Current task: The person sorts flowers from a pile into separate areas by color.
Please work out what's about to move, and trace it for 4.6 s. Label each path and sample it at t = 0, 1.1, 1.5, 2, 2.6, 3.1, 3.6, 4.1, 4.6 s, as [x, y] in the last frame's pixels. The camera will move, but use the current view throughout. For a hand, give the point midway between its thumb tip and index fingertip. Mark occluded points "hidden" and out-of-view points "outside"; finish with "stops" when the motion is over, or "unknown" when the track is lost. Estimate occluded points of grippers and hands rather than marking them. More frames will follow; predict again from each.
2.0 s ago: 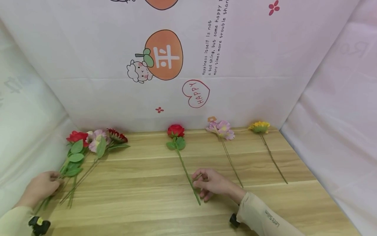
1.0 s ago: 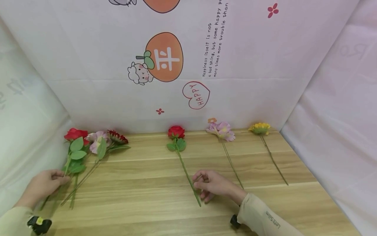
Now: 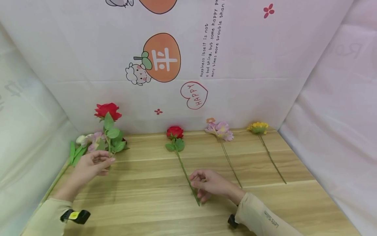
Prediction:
red rose with leafy stem: [109, 139] [177, 141] [182, 145] [186, 147] [187, 150] [185, 151] [190, 151] stops
left hand: [117, 158] [184, 158] [188, 156] [190, 157] [190, 159] [186, 159] [190, 159] [186, 160] [170, 156]
right hand: [194, 183] [181, 188] [185, 190] [188, 185] [189, 181] [189, 177] [191, 175] [193, 172] [193, 169]

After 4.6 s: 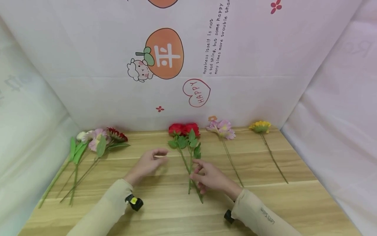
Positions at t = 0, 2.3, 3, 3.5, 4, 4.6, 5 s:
white tulip: [70, 159] hidden [62, 151] [84, 137] [121, 140] [141, 138] [144, 143]
right hand: [195, 168] [190, 174] [190, 175] [185, 174] [168, 177] [150, 182] [148, 182]

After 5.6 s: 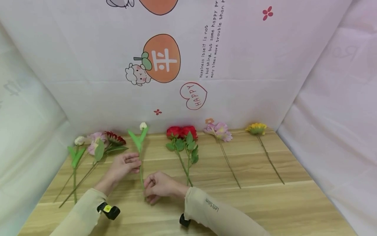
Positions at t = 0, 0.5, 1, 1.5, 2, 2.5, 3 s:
left hand: [144, 158] [146, 162] [146, 161] [143, 160] [141, 160] [137, 163] [110, 167]
right hand: [147, 192] [148, 191] [149, 189] [147, 187] [147, 188] [152, 189] [164, 187]

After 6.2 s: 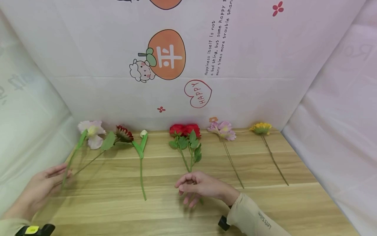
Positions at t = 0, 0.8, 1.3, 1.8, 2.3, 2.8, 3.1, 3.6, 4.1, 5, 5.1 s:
pale pink flower: [83, 146] [84, 149] [79, 145] [71, 128] [95, 113] [139, 115] [174, 118] [203, 127] [221, 128] [237, 137] [235, 140]
white tulip: [74, 151] [73, 153] [67, 148] [78, 166] stops
left hand: [72, 169] [70, 166] [67, 159] [68, 154] [99, 154] [148, 160] [173, 163] [204, 169] [222, 175] [165, 173] [153, 170]
right hand: [181, 189] [181, 191] [181, 191] [181, 191] [183, 188] [189, 178] [195, 157] [205, 148] [222, 148] [242, 152] [242, 152]

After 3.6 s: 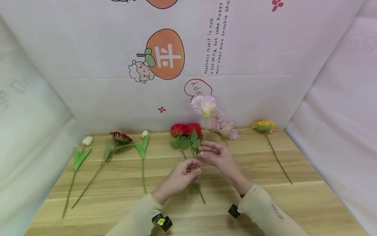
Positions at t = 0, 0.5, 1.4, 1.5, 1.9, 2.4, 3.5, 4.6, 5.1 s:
pale pink flower: [204, 127] [222, 127] [239, 136] [236, 139] [237, 143] [244, 145] [236, 145] stops
dark red gerbera daisy: [107, 159] [107, 159] [107, 159] [107, 159] [107, 159] [105, 157] [100, 157] [101, 158] [106, 149]
left hand: [205, 169] [224, 175] [166, 173] [155, 171] [123, 167] [102, 170] [102, 173] [103, 172] [112, 163]
right hand: [205, 148] [224, 147] [244, 151] [244, 151] [243, 153] [244, 156] [240, 155] [241, 156] [237, 155]

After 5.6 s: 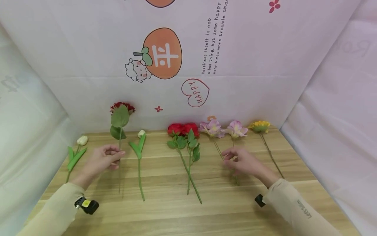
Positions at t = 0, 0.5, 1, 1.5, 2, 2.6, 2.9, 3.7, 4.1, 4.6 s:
dark red gerbera daisy: [120, 136] [152, 130] [180, 127] [191, 126] [206, 123] [245, 122] [263, 127] [270, 139] [274, 145] [274, 145]
left hand: [127, 153] [159, 145] [188, 143] [199, 143] [195, 148] [148, 161] [116, 167] [78, 177] [75, 181] [74, 180]
right hand: [226, 159] [206, 168] [190, 169] [195, 168] [210, 164] [243, 156] [260, 158] [276, 164] [279, 165] [279, 165]

